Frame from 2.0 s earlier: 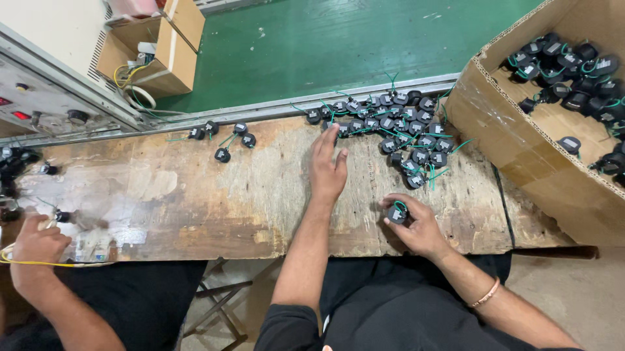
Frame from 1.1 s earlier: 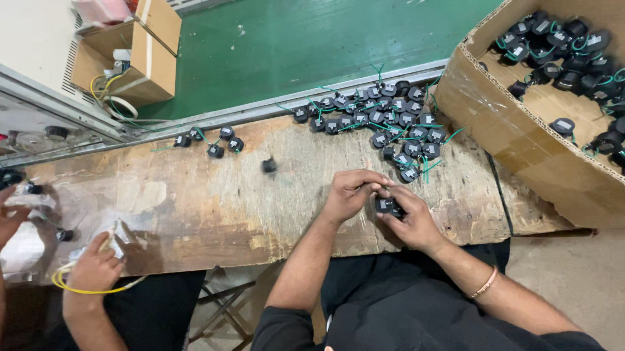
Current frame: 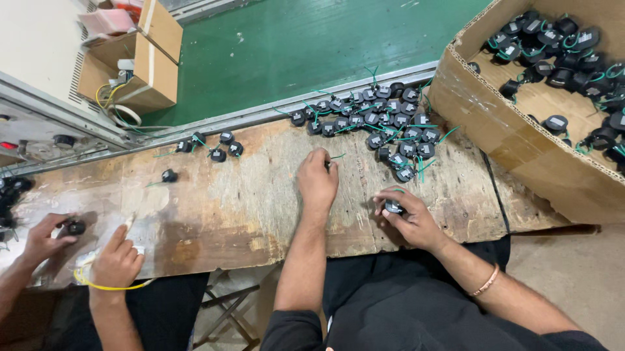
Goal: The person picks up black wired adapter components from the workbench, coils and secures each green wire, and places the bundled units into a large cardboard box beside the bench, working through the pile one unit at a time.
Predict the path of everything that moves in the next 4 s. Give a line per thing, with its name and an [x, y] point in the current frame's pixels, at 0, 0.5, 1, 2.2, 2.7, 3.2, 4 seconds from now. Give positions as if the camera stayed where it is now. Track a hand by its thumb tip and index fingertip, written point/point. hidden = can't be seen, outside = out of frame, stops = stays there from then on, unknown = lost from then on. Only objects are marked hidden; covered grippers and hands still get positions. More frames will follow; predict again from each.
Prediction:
black adapter with green wire: [327, 164] [383, 207] [387, 203] [387, 211] hidden hidden hidden
black adapter with green wire: [383, 153] [383, 153] [383, 153] [383, 153] [384, 162] [386, 171] [382, 208]
left hand: [338, 163]/[328, 159] [387, 197]/[389, 187] [391, 200]/[384, 189] [372, 169]/[370, 160] [381, 183]/[385, 153] [379, 186]/[385, 162] [393, 199]/[391, 189]
right hand: [386, 212]/[379, 197] [380, 220]/[383, 195] [384, 213]/[391, 192] [380, 224]/[386, 201] [381, 225]/[382, 210] [376, 224]/[393, 214] [380, 219]/[386, 197]

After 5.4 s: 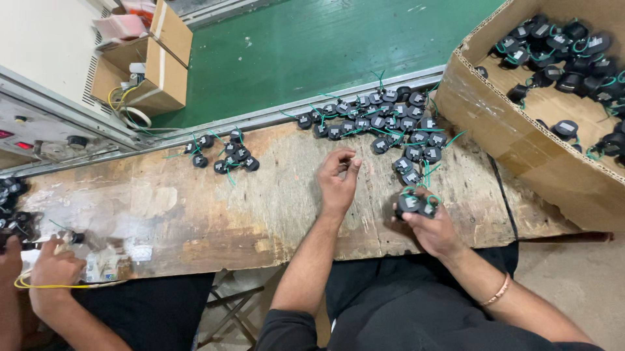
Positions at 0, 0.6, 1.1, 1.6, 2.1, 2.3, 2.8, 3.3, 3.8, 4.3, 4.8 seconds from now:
bunch of black adapters with green wires: [415, 205] [420, 205] [420, 206] [433, 204] [423, 212] [423, 210] [425, 202] [424, 199] [430, 200] [431, 200] [492, 178]
black adapter with green wire: [320, 130] [333, 134] [399, 211] [413, 199] [402, 209] [402, 207] [414, 201] [412, 191] hidden hidden hidden
black adapter with green wire: [335, 132] [335, 132] [335, 132] [335, 132] [335, 132] [335, 132] [343, 128] [345, 162] [394, 195] [391, 208] [427, 198]
left hand: [359, 160]/[354, 154] [330, 134]/[334, 122] [406, 192]/[394, 173] [396, 188]/[406, 177] [402, 201]/[395, 187] [404, 200]/[402, 193] [363, 148]/[348, 126] [342, 153]/[343, 146] [398, 190]/[402, 183] [409, 199]/[396, 192] [393, 164]/[383, 161]
right hand: [404, 217]/[406, 196] [423, 211]/[414, 193] [409, 215]/[405, 189] [418, 212]/[432, 190] [403, 217]/[415, 199] [403, 217]/[416, 197] [425, 211]/[423, 187] [426, 209]/[425, 184] [420, 212]/[429, 185] [415, 216]/[431, 189] [478, 200]/[501, 171]

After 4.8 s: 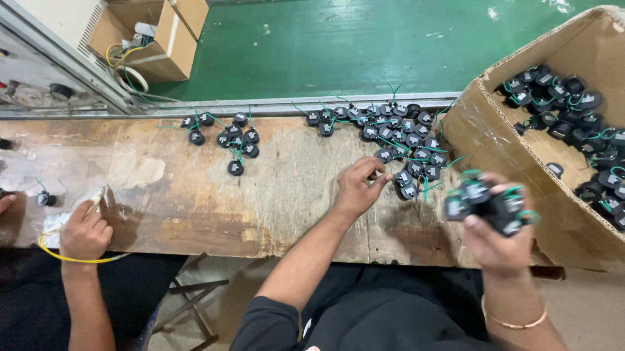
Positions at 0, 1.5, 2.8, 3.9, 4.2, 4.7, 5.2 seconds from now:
bunch of black adapters with green wires: hidden [410, 220] [402, 224] [402, 225] [397, 224] [405, 223] [412, 223]
black adapter with green wire: hidden hidden hidden [365, 159] [395, 213] [402, 214] [412, 223]
left hand: [392, 176]/[383, 172] [405, 205]/[408, 195] [401, 200]/[397, 192] [356, 157]/[359, 153] [391, 205]/[399, 205] [407, 218]/[396, 206] [394, 191]/[394, 173]
right hand: [469, 223]/[496, 199] [397, 230]/[415, 196] [391, 231]/[396, 217] [390, 230]/[391, 212] [383, 233]/[394, 201] [391, 226]/[403, 205] [397, 228]/[404, 205]

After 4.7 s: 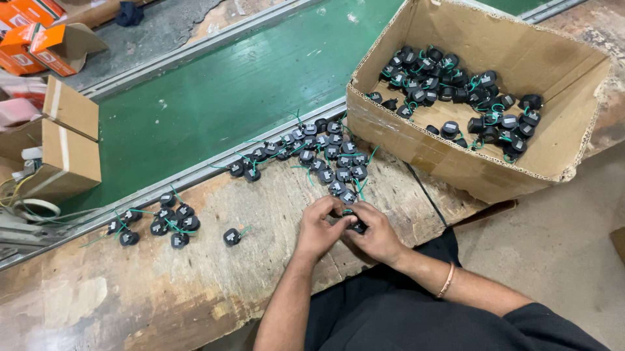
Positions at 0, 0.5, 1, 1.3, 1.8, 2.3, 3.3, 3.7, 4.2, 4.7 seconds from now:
bunch of black adapters with green wires: [355, 223] [361, 221] [363, 220] [368, 217] [356, 228] [354, 230] [367, 222] [365, 228] [372, 219] [372, 214]
black adapter with green wire: [348, 197] [348, 197] [331, 212] [332, 208] [351, 229] [349, 232] [371, 226] hidden hidden hidden
black adapter with green wire: [337, 187] [337, 187] [337, 187] [337, 187] [337, 187] [337, 187] [334, 216] [340, 222] [357, 216] hidden
black adapter with green wire: hidden hidden [327, 176] [327, 176] [327, 176] [327, 176] [327, 176] [327, 176] [327, 176] [319, 208]
left hand: [354, 219]/[340, 213] [334, 200]/[326, 185] [321, 205]/[316, 197] [339, 213]/[336, 194] [346, 221]/[348, 212] [353, 228]/[342, 221] [337, 212]/[333, 205] [345, 224]/[346, 218] [338, 205]/[332, 200] [324, 198]/[319, 192]
right hand: [346, 232]/[347, 208] [351, 232]/[348, 208] [351, 225]/[347, 220] [356, 220]/[355, 214] [344, 243]/[343, 218] [344, 244]/[346, 228] [352, 234]/[354, 206] [346, 240]/[350, 220] [359, 230]/[356, 212] [374, 218]/[366, 200]

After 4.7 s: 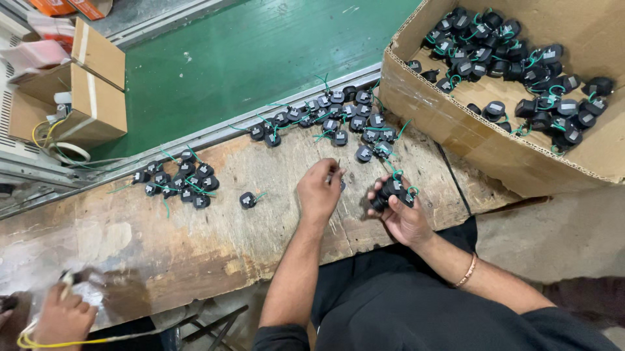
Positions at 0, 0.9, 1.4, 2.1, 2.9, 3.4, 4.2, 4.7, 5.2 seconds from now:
bunch of black adapters with green wires: [392, 194] [391, 198] [392, 198] [394, 193] [395, 182] [391, 186] [397, 191] [424, 197] [435, 204]
black adapter with green wire: [337, 181] [368, 202] [370, 202] [381, 199] hidden hidden hidden hidden hidden
black adapter with green wire: hidden hidden hidden [353, 145] [362, 177] [368, 198] [371, 201] [394, 208] [406, 196]
left hand: [343, 172]/[338, 165] [368, 197]/[356, 190] [371, 197]/[360, 193] [359, 166]/[359, 149] [341, 179]/[340, 171] [366, 188]/[367, 177] [367, 189]/[360, 187] [390, 210]/[387, 202] [390, 193]/[380, 177]
right hand: [393, 198]/[387, 178] [378, 211]/[380, 189] [376, 209]/[380, 189] [397, 201]/[388, 181] [399, 189]/[394, 170] [382, 201]/[384, 175] [382, 207]/[393, 181] [406, 215]/[423, 190] [413, 207]/[437, 195]

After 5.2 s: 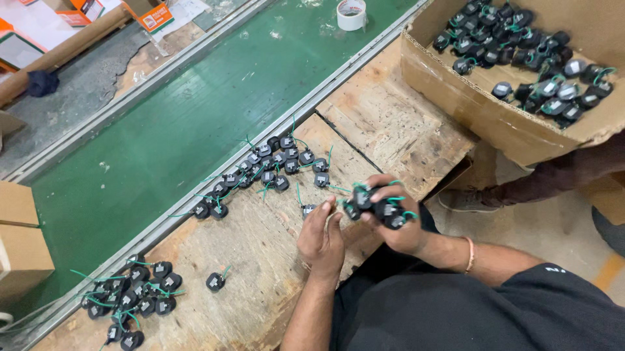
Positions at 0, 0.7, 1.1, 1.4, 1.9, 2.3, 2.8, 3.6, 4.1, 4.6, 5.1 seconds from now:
black adapter with green wire: [309, 210] [309, 210] [319, 223] [327, 233] [325, 224] [331, 225] [334, 214] [338, 209] hidden hidden hidden
black adapter with green wire: hidden hidden [280, 182] [280, 182] [280, 182] [279, 184] [333, 213] [345, 210] hidden hidden hidden
black adapter with green wire: hidden hidden hidden hidden hidden hidden hidden [278, 168] [341, 206] stops
left hand: [340, 213]/[325, 203] [299, 204]/[288, 181] [328, 210]/[328, 190] [326, 212]/[329, 202] [336, 211]/[325, 210] [269, 187]/[256, 181] [325, 203]/[326, 195] [272, 172]/[270, 161] [327, 204]/[326, 196] [324, 191]/[323, 181] [340, 221]/[338, 211]
right hand: [362, 216]/[375, 198] [358, 210]/[353, 196] [338, 235]/[327, 209] [340, 240]/[327, 223] [333, 233]/[326, 217] [332, 233]/[326, 214] [334, 228]/[325, 211] [331, 220]/[323, 200] [332, 219]/[329, 205] [330, 216]/[331, 203] [332, 222]/[328, 209]

